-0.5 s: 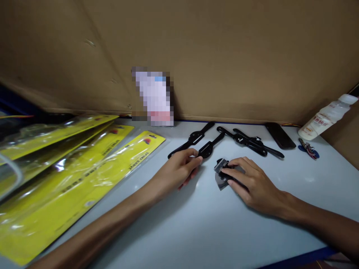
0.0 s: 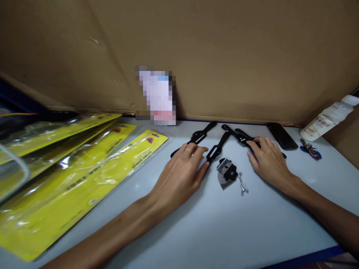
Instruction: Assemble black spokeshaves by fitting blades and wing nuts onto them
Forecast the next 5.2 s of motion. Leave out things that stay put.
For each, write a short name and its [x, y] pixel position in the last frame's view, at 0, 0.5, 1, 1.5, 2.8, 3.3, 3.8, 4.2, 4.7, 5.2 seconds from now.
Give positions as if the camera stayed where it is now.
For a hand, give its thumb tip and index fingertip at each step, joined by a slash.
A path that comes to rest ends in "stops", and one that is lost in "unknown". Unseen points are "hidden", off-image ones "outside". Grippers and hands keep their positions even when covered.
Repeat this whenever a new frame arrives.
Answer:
black spokeshave body: [243, 138] [244, 140] [249, 139] [226, 169] [236, 177] [233, 174] [223, 167] stops
silver wing nut screw: hidden hidden hidden hidden [246, 183] [241, 177] [232, 169] [230, 168] stops
left hand: [206, 161]/[207, 152] [234, 208]/[240, 184] [225, 195]/[244, 178] [221, 173]/[213, 161] [222, 186]/[225, 196] [222, 189]/[224, 194] [224, 175]/[219, 191] stops
right hand: [251, 151]/[248, 144] [252, 151]/[249, 143] [253, 145]/[253, 137] [250, 169]/[239, 166] [243, 179]/[245, 208] [235, 182]/[243, 197] [242, 176]/[229, 175] [241, 175]/[228, 174] [242, 173]/[229, 171] [242, 174]/[228, 170]

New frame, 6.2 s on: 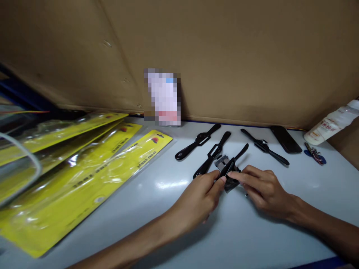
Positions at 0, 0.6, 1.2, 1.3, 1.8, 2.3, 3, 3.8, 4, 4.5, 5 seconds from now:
black spokeshave body: [228, 169] [230, 171] [228, 165] [228, 162] [202, 143] [205, 147] stops
black spokeshave body: [262, 146] [262, 146] [262, 146] [262, 146] [262, 146] [263, 148] [251, 186] [239, 177] [241, 178] [234, 176] [238, 178]
silver wing nut screw: hidden [238, 177] [242, 177] [244, 176] [254, 172] [254, 172] hidden hidden hidden hidden hidden
silver wing nut screw: [264, 142] [264, 142] [264, 142] [264, 142] hidden hidden [246, 184] [246, 178] [248, 181] [238, 176] [243, 180]
left hand: [230, 177]/[224, 191] [229, 181]/[224, 193] [224, 176]/[221, 188] [224, 171]/[219, 186] [196, 148]/[192, 160] [196, 151]/[193, 154] [236, 188]/[224, 205] [226, 196]/[232, 195] [228, 201]/[231, 197] [229, 184]/[233, 194] [225, 184]/[224, 195]
right hand: [246, 181]/[229, 176] [239, 184]/[234, 177] [244, 177]/[240, 180] [245, 177]/[242, 181] [267, 144]/[266, 146] [270, 156]/[272, 158] [263, 172]/[256, 170] [238, 183]/[249, 194] [241, 184]/[250, 196] [248, 178]/[239, 172] [251, 176]/[258, 183]

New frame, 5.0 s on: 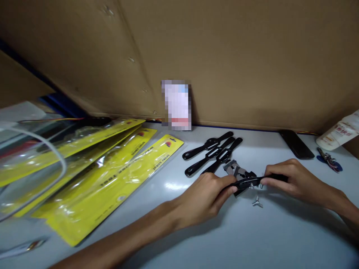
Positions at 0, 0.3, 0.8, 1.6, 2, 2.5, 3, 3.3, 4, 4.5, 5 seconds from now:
black spokeshave body: [248, 183] [249, 181] [245, 187] [243, 182] [242, 179] stops
silver wing nut screw: [252, 185] hidden hidden hidden [245, 177] [244, 177] [244, 176] [244, 176] hidden hidden [244, 176]
left hand: [235, 189]/[233, 199] [240, 182]/[237, 197] [243, 197]/[241, 207] [244, 192]/[239, 205] [242, 188]/[237, 198] [241, 187]/[235, 195] stops
right hand: [260, 182]/[267, 189] [262, 171]/[259, 166] [261, 187]/[248, 187] [260, 187]/[246, 188] [254, 183]/[247, 179] [254, 183]/[246, 179] [253, 186]/[245, 182] [253, 185]/[243, 174] [255, 185]/[240, 180] [253, 186]/[245, 186] [252, 184]/[245, 176]

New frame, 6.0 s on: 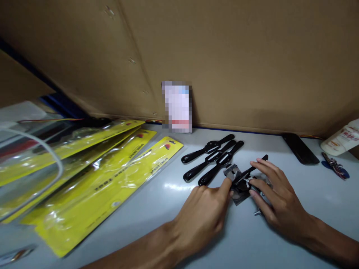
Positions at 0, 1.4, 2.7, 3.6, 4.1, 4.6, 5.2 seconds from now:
black spokeshave body: [224, 159] [224, 159] [224, 162] [226, 153] hidden hidden [238, 155]
black spokeshave body: [240, 180] [278, 154] [281, 159] stops
black cap plate: hidden [258, 185] [259, 182] [261, 180] [264, 180] [264, 180] [257, 175]
silver wing nut screw: [248, 182] [272, 189] hidden hidden hidden hidden hidden
left hand: [228, 196]/[231, 195] [230, 184]/[237, 178] [218, 168]/[211, 166] [221, 154]/[222, 178] outside [341, 220]/[289, 258] [236, 164]/[222, 180]
right hand: [254, 190]/[247, 184] [279, 154]/[280, 153] [256, 188]/[259, 187] [259, 172]/[265, 183] unknown

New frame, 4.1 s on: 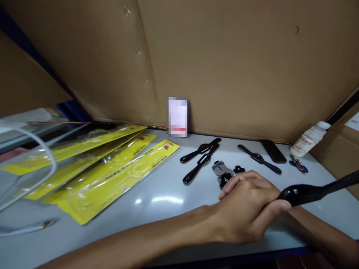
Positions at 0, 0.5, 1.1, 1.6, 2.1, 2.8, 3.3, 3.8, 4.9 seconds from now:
black spokeshave body: [303, 194] [280, 170] [218, 147] [225, 166] [221, 161] [216, 155] [205, 149] [210, 151] [225, 178]
slotted steel blade: [220, 169] [220, 169] [220, 169] [220, 169] [220, 169] [220, 169] [217, 166] [233, 159] [228, 177]
left hand: [285, 206]/[265, 219] [264, 171]/[244, 199] [219, 155]/[209, 168] [222, 170]/[215, 186] unknown

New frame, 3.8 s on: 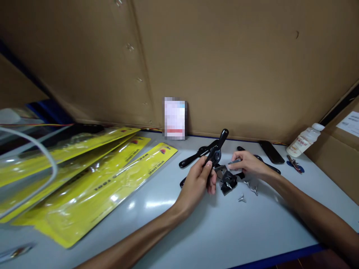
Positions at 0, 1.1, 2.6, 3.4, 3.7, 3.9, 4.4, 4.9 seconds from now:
black spokeshave body: [214, 155] [230, 183] [229, 169] [220, 166] [225, 169] [226, 171] [227, 171] [229, 174]
slotted steel blade: [236, 162] [235, 182] [231, 168] [239, 167] [239, 170] [237, 172] [233, 173] [229, 172]
left hand: [216, 160]/[212, 173] [232, 189]/[226, 201] [235, 179]/[231, 182] [218, 169]/[221, 180] [222, 172]/[225, 184] [229, 172]/[225, 186] [229, 173]/[227, 187] [230, 175]/[228, 191]
right hand: [227, 168]/[234, 165] [231, 181]/[230, 185] [229, 170]/[235, 176] [244, 172]/[234, 169] [242, 177]/[229, 171] [241, 179]/[227, 169] [234, 174]/[238, 188] [234, 177]/[235, 191]

